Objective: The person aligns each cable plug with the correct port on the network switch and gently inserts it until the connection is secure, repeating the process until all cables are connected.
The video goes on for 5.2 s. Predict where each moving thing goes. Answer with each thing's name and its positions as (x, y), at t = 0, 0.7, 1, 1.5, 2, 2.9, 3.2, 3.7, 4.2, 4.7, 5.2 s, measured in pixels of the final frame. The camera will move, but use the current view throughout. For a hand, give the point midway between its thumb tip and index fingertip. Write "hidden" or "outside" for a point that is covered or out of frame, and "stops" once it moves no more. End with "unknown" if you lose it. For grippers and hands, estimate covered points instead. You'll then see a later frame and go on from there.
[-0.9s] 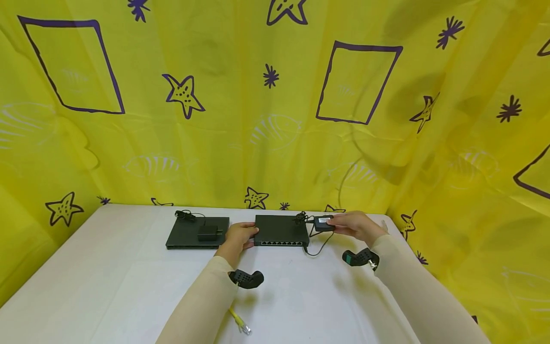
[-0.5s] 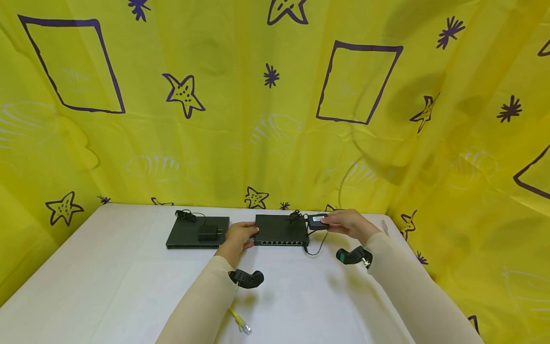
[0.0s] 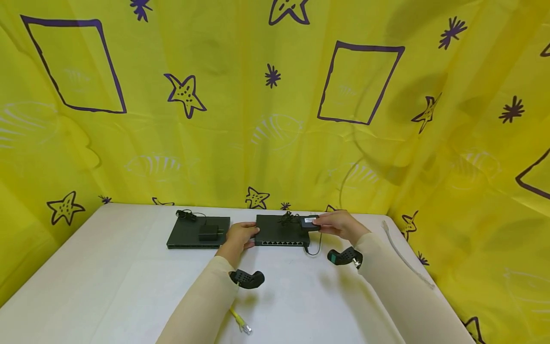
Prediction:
black power adapter with white label: (310, 224) (303, 225) (301, 225) (299, 226) stops
right hand: (318, 221) (311, 223) (309, 223) (307, 224) (304, 224) (305, 226) (306, 225) (312, 222) (347, 215) (391, 226) (401, 235)

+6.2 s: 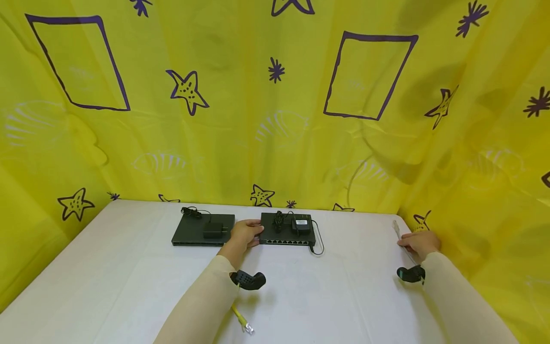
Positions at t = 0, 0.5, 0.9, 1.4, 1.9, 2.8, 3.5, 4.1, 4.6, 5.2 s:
gray Ethernet cable: (417, 262) (417, 263) (413, 267) (404, 269) (399, 270) (392, 284) (385, 297) (380, 303) (371, 309) (365, 318)
right hand: (407, 242) (406, 243) (402, 243) (390, 242) (384, 243) (375, 254) (364, 265) (360, 271) (354, 277) (348, 286)

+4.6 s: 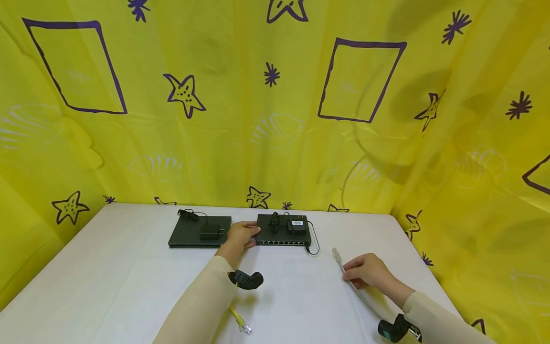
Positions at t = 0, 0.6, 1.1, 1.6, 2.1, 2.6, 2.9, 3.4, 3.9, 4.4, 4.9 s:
gray Ethernet cable: (364, 301) (359, 309) (353, 313) (348, 314) (343, 316) (338, 317) (333, 316) (326, 315) (323, 314) (320, 308) (319, 307)
right hand: (349, 276) (343, 284) (339, 287) (335, 289) (331, 291) (326, 292) (321, 290) (314, 290) (313, 289) (312, 270) (304, 266)

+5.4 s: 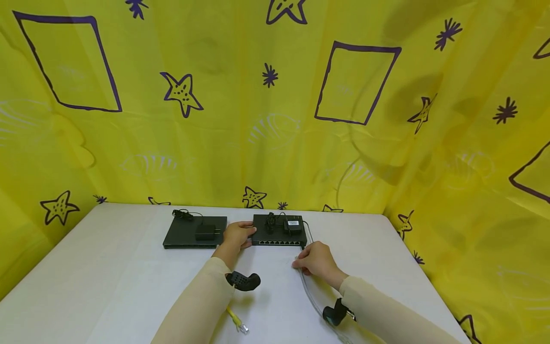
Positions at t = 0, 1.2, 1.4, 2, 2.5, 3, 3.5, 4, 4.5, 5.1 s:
gray Ethernet cable: (315, 305) (314, 303) (313, 303) (305, 300) (297, 298) (296, 296) (297, 291) (290, 290) stops
right hand: (299, 266) (299, 263) (297, 263) (291, 257) (287, 254) (287, 253) stops

